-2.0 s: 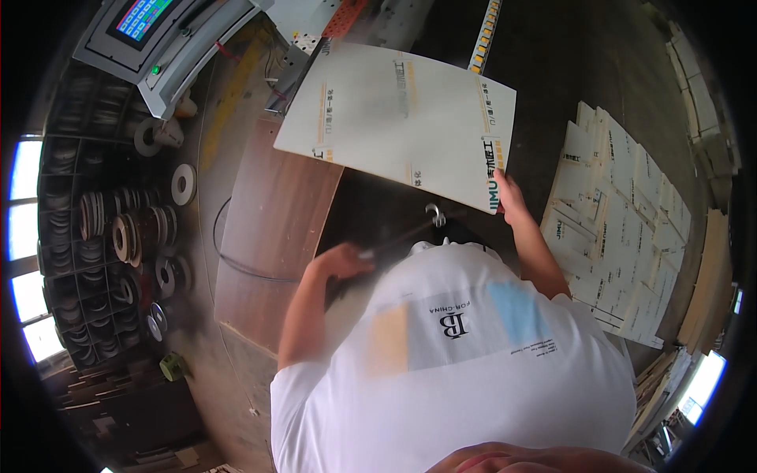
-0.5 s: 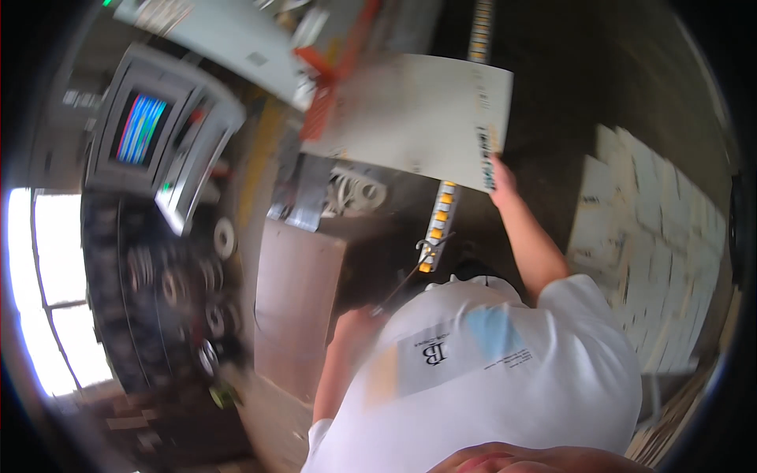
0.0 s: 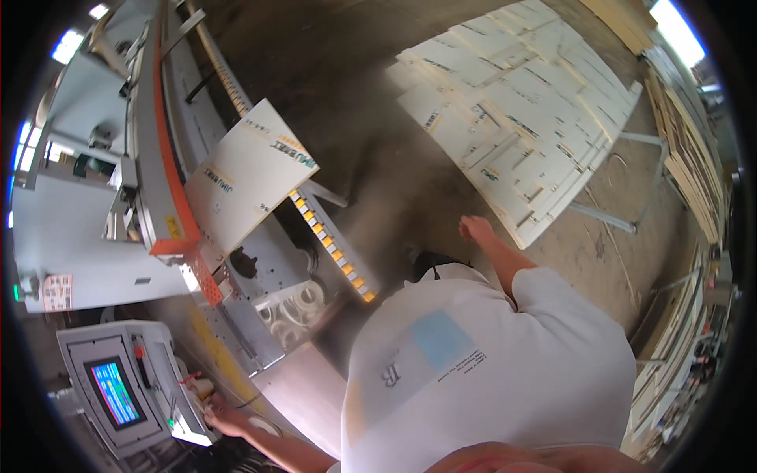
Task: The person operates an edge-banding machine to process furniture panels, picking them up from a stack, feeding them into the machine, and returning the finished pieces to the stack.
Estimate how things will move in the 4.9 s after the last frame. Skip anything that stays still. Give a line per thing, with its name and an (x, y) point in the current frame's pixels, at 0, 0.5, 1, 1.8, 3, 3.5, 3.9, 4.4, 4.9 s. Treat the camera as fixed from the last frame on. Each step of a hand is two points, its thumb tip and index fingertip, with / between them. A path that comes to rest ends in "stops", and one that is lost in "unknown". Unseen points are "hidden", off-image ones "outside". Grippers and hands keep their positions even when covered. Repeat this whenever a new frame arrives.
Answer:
white laminated panel with sticker: hidden hidden hidden (629, 120) (629, 111) (630, 101) (629, 109) (624, 154) (610, 218)
left hand: (215, 403)/(213, 404) (194, 407)/(198, 413) (264, 328)/(261, 322) (572, 220)/(569, 220) (601, 145)/(600, 145) (602, 122)/(599, 126) (585, 134)/(582, 134) (560, 209)/(547, 204) (510, 309)/(506, 297)
right hand: (457, 218)/(457, 224) (485, 283)/(485, 285) (510, 286)/(509, 288) (624, 240)/(621, 240) (633, 196)/(642, 203) (633, 194)/(641, 203) (632, 196)/(641, 202) (586, 191)/(584, 193) (585, 196)/(576, 192)

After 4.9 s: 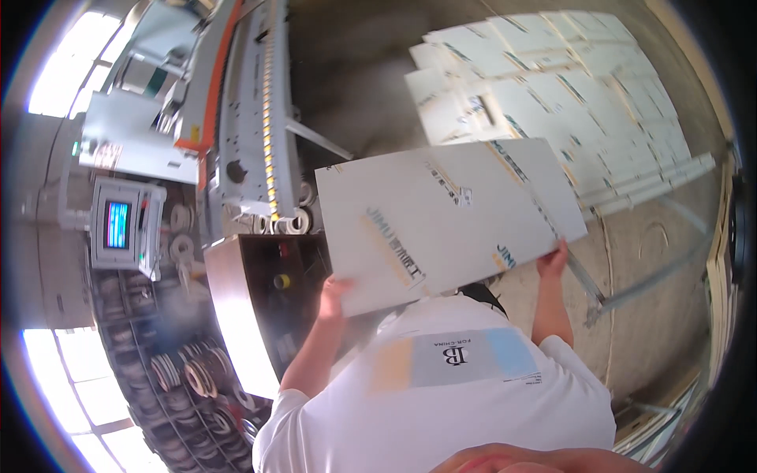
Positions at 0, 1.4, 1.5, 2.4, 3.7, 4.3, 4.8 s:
white laminated panel with sticker: (447, 219) (271, 196) (261, 200) (262, 192) (274, 194) (278, 193) (270, 193)
metal spray wand with hose: hidden (162, 272) (155, 284) (220, 242) (287, 287) (313, 288) (231, 286)
left hand: (347, 281)/(355, 270) (168, 250)/(172, 251) (164, 258)/(168, 260) (230, 255)/(235, 263) (280, 317)/(279, 321) (297, 317)/(293, 317) (245, 288)/(250, 294)
right hand: (561, 236)/(553, 228) (394, 171)/(397, 175) (384, 172)/(388, 174) (374, 171)/(375, 176) (370, 166)/(373, 174) (373, 165)/(379, 174) (363, 155)/(367, 168)

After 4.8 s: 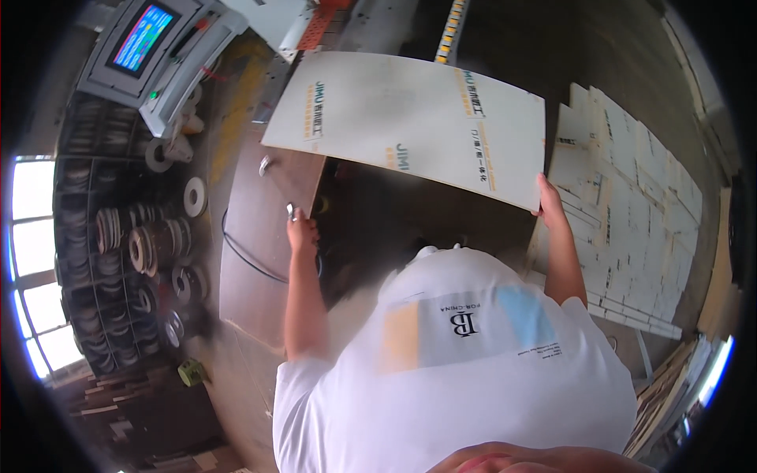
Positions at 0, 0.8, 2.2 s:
white laminated panel with sticker: (412, 121) (409, 125) (435, 39)
metal spray wand with hose: (283, 195) (297, 179) (234, 85)
left hand: (303, 208)/(307, 218) (331, 195)/(335, 193) (240, 92)/(235, 94)
right hand: (541, 174)/(529, 181) (520, 185)/(507, 186) (543, 121)/(533, 126)

